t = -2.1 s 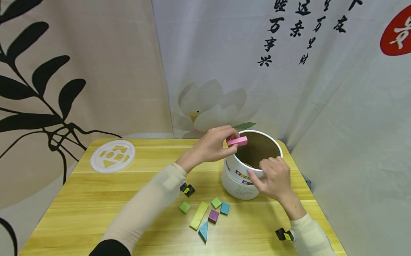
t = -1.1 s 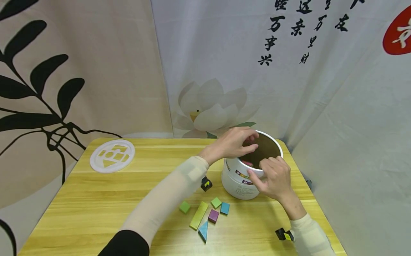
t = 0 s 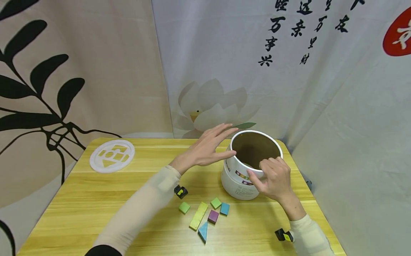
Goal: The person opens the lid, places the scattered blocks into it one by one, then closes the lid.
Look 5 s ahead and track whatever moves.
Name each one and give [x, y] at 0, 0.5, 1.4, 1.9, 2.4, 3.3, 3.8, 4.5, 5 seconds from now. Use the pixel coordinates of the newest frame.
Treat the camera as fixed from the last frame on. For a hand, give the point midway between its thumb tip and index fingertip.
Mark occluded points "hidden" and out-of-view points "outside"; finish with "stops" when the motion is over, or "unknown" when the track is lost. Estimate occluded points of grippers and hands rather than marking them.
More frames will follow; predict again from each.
green cube block: [184, 208] [184, 208] [184, 208] [185, 208] [185, 209] [190, 185] [207, 168] [229, 142] [246, 138]
left hand: [234, 141] [206, 153] [188, 197] [186, 208] [186, 210] [190, 187] [207, 169] [229, 144] [247, 139]

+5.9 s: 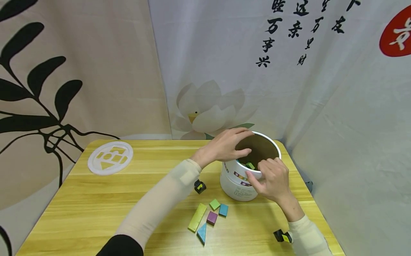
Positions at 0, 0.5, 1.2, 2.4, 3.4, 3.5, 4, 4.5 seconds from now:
long yellow block: [197, 218] [197, 218] [197, 218] [198, 218] [193, 214] [192, 211] [196, 191] [208, 167]

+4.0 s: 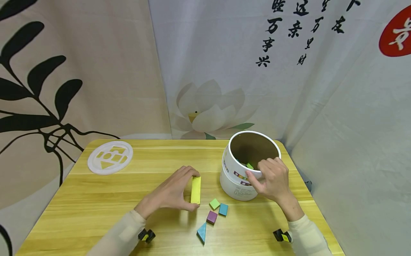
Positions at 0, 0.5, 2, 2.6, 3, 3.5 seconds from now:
long yellow block: [196, 191] [208, 166] [246, 164] stops
left hand: [197, 190] [208, 167] [253, 143] [238, 141] [219, 148] [204, 175]

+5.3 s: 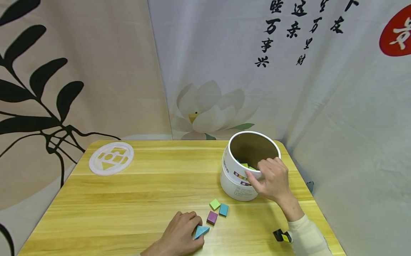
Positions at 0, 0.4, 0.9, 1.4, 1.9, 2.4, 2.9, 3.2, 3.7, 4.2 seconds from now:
blue triangular block: [201, 231] [198, 231] [196, 221] [200, 194] [211, 164] [229, 147] [243, 141] [250, 143] [240, 161] [240, 161]
left hand: [199, 232] [197, 234] [196, 223] [199, 197] [209, 166] [228, 149] [243, 143] [249, 144] [254, 138] [251, 136]

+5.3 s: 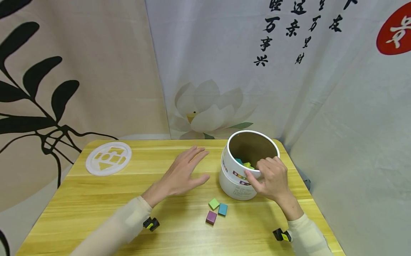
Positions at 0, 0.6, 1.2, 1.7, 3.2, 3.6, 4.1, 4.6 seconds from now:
purple cube block: [211, 218] [211, 218] [212, 220] [209, 223] [211, 167] [221, 150] [237, 139] [247, 140]
left hand: [207, 164] [211, 203] [213, 223] [209, 225] [211, 168] [221, 150] [238, 140] [246, 141]

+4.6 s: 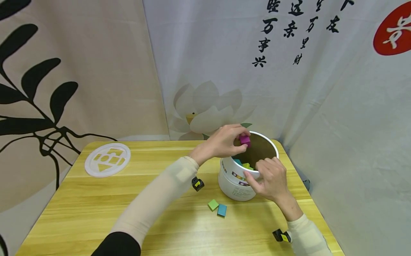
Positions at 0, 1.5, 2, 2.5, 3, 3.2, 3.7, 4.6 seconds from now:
left hand: [245, 142] [237, 140] [211, 149] [204, 174] [211, 200] [211, 202] [211, 207] [206, 204]

